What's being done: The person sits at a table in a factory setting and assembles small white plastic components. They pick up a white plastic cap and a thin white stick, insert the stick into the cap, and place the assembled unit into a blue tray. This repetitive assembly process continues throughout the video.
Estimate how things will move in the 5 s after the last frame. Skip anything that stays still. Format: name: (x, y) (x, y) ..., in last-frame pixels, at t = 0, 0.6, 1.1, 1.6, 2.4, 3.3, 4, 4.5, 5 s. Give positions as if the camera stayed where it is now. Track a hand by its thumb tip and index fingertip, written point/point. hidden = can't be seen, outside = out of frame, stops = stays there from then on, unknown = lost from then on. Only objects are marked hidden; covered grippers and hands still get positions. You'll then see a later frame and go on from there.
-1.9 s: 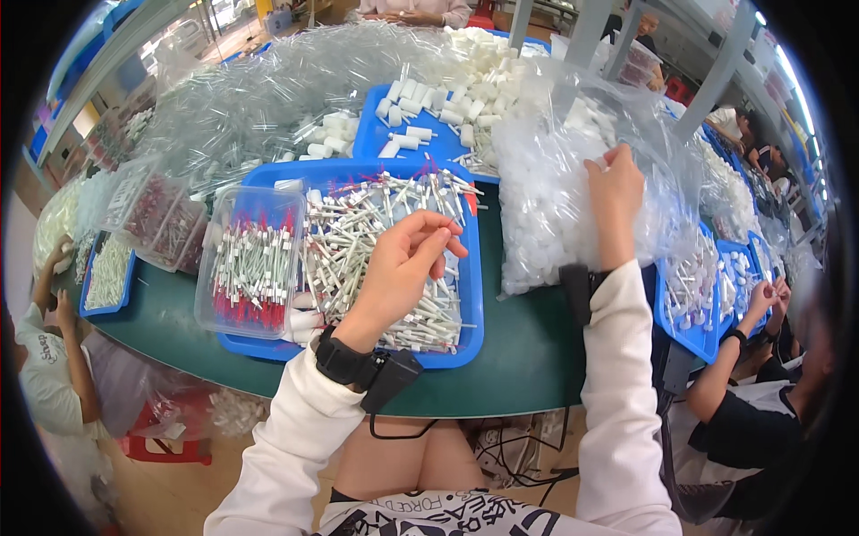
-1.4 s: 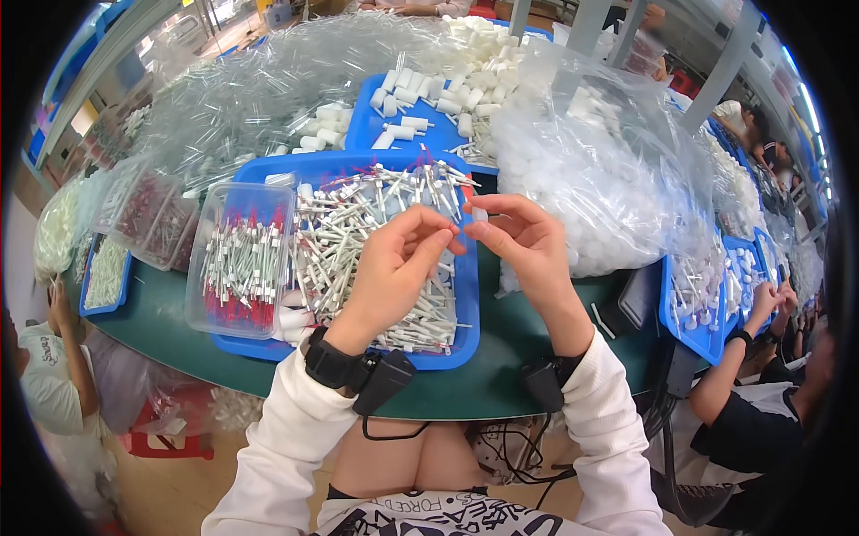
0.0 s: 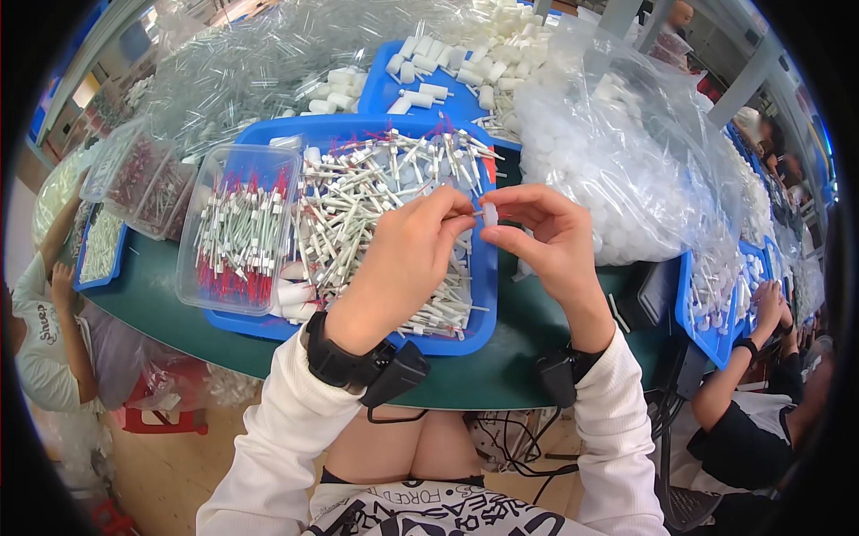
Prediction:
translucent white round cap: (490, 214) (494, 210) (488, 212) (486, 215) (487, 220) (723, 258) hidden hidden hidden
thin white stick with wires: (474, 214) (477, 216) (475, 218) (470, 219) (476, 226) (718, 235) hidden hidden hidden
left hand: (456, 220)/(465, 201) (466, 221)/(478, 210) (468, 226)/(472, 213) (457, 223)/(468, 214) (446, 223)/(473, 216) (453, 264)/(458, 248) (450, 204)/(447, 202) (449, 192)/(465, 187) (464, 215)/(463, 196)
right hand: (490, 233)/(491, 198) (495, 227)/(495, 196) (490, 232)/(489, 203) (489, 230)/(488, 205) (485, 234)/(484, 211) (744, 256)/(713, 247) (763, 212)/(769, 212) (645, 156)/(644, 150) (657, 133)/(653, 118)

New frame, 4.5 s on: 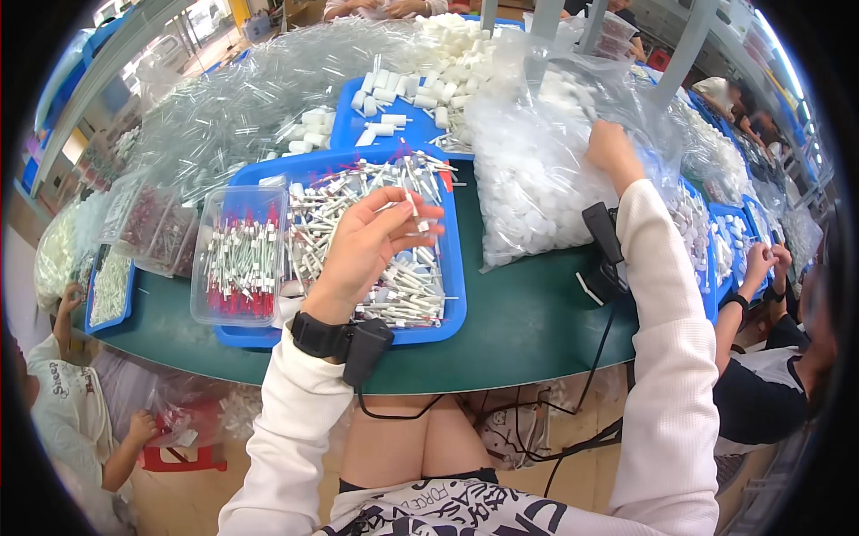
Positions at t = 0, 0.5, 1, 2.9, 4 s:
translucent white round cap: hidden hidden (439, 196) (443, 218) (438, 221)
thin white stick with wires: (415, 210) (419, 218) (412, 235) (429, 222) (428, 226)
left hand: (407, 204)/(421, 197) (421, 220)/(420, 205) (409, 214)/(434, 234) (422, 228)/(424, 220) (419, 230)/(421, 227)
right hand: (595, 141)/(594, 136) (595, 117)/(589, 104) (445, 202)/(440, 184) (442, 235)/(437, 209) (441, 234)/(438, 214)

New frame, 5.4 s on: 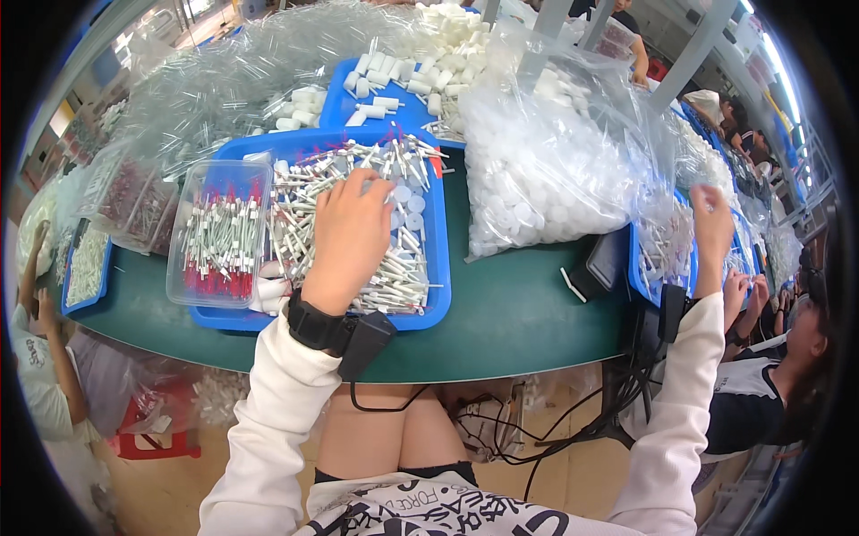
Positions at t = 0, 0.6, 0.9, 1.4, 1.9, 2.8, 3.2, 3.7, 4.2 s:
translucent white round cap: hidden hidden hidden (465, 142) (438, 179) (427, 197) (426, 201) (433, 197) (426, 203)
thin white stick with wires: hidden hidden hidden (400, 179) (412, 195) (416, 203) (418, 205) (414, 213) (414, 204)
left hand: (386, 206)/(388, 190) (381, 158)/(372, 155) (378, 162)/(377, 158) (397, 200)/(404, 199) (406, 194)/(421, 193) (412, 209)/(408, 216) (412, 213)/(406, 221) (406, 221)/(410, 176) (403, 207)/(409, 198)
right hand: (698, 185)/(704, 187) (569, 145)/(572, 136) (572, 146)/(576, 139) (461, 158)/(470, 132) (448, 186)/(430, 167) (435, 208)/(422, 188) (432, 212)/(419, 190) (437, 211)/(429, 184) (429, 219)/(424, 193)

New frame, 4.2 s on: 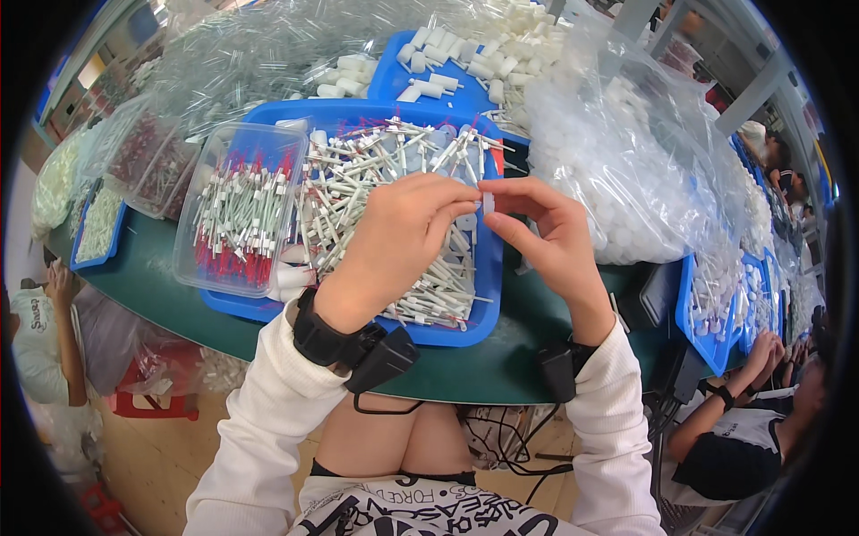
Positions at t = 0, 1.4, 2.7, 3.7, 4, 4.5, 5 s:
translucent white round cap: (489, 202) (526, 184) hidden hidden hidden hidden hidden
thin white stick with wires: (476, 201) (496, 180) hidden hidden hidden hidden hidden
translucent white round cap: hidden hidden hidden hidden hidden (500, 184) (497, 210)
thin white stick with wires: hidden hidden (435, 132) (457, 193) (454, 158) (462, 187) (481, 216)
left hand: (463, 203)/(471, 193) (458, 190)/(470, 173) (438, 145)/(431, 139) (469, 171)/(474, 191) (460, 158)/(470, 169) (469, 193)/(474, 186) (466, 213)/(476, 203)
right hand: (490, 221)/(487, 189) (530, 202)/(527, 174) (632, 163)/(636, 156) (642, 143)/(654, 138) (593, 128)/(594, 91) (491, 199)/(502, 175) (489, 224)/(505, 200)

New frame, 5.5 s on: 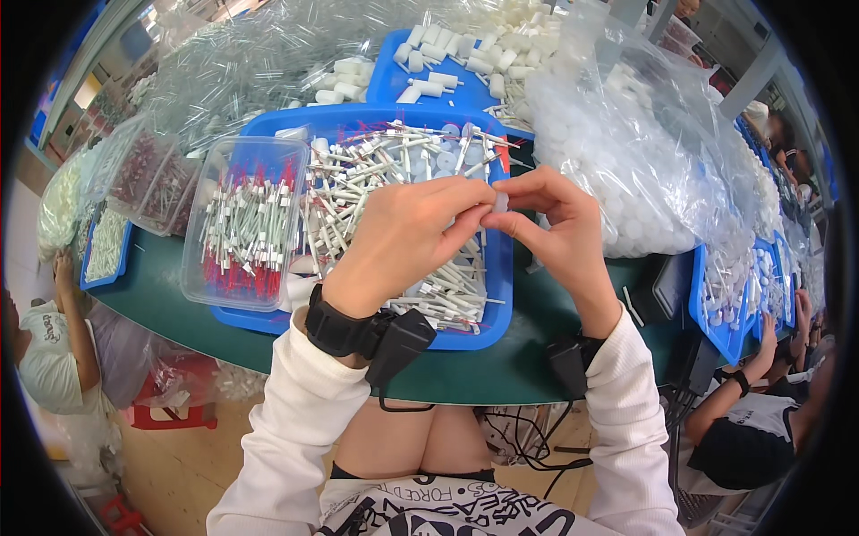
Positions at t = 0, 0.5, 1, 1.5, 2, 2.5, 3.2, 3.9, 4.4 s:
left hand: (476, 212)/(483, 200) (470, 213)/(488, 171) (467, 206)/(472, 203) (455, 212)/(468, 204) (464, 212)/(476, 204) (473, 137)/(472, 124) (409, 113)/(398, 99) (471, 168)/(481, 159) (433, 150)/(442, 166)
right hand: (493, 219)/(499, 189) (497, 225)/(502, 194) (500, 219)/(497, 193) (491, 219)/(488, 197) (494, 212)/(490, 190) (755, 229)/(762, 230) (618, 126)/(614, 120) (622, 128)/(630, 118) (498, 132)/(507, 124)

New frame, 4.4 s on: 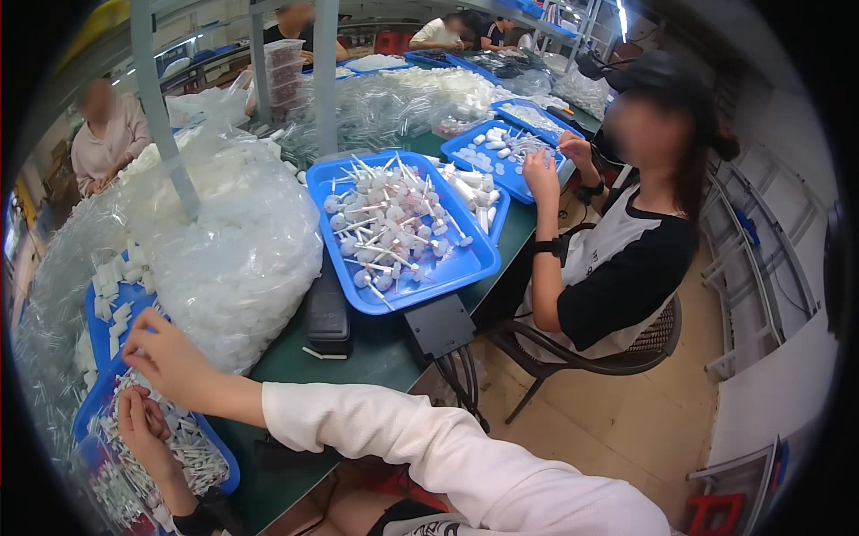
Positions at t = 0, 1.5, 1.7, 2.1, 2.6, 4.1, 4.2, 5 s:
translucent white round cap: hidden (160, 385) (162, 389) (171, 384) (173, 380) (179, 187) hidden hidden
thin white stick with wires: hidden (151, 403) (161, 405) (166, 401) (164, 397) (165, 200) hidden hidden
left hand: (131, 390)/(143, 394) (154, 399)/(160, 393) (164, 403)/(166, 396) (164, 404)/(166, 391) (164, 405)/(166, 398) (132, 407)/(125, 393) (135, 400)/(130, 389) (149, 348)/(149, 341)
right hand: (132, 360)/(133, 348) (168, 395)/(154, 375) (170, 398)/(157, 380) (176, 392)/(165, 377) (176, 388)/(164, 365) (182, 218)/(187, 196) (217, 174)/(228, 157) (397, 135)/(413, 124)

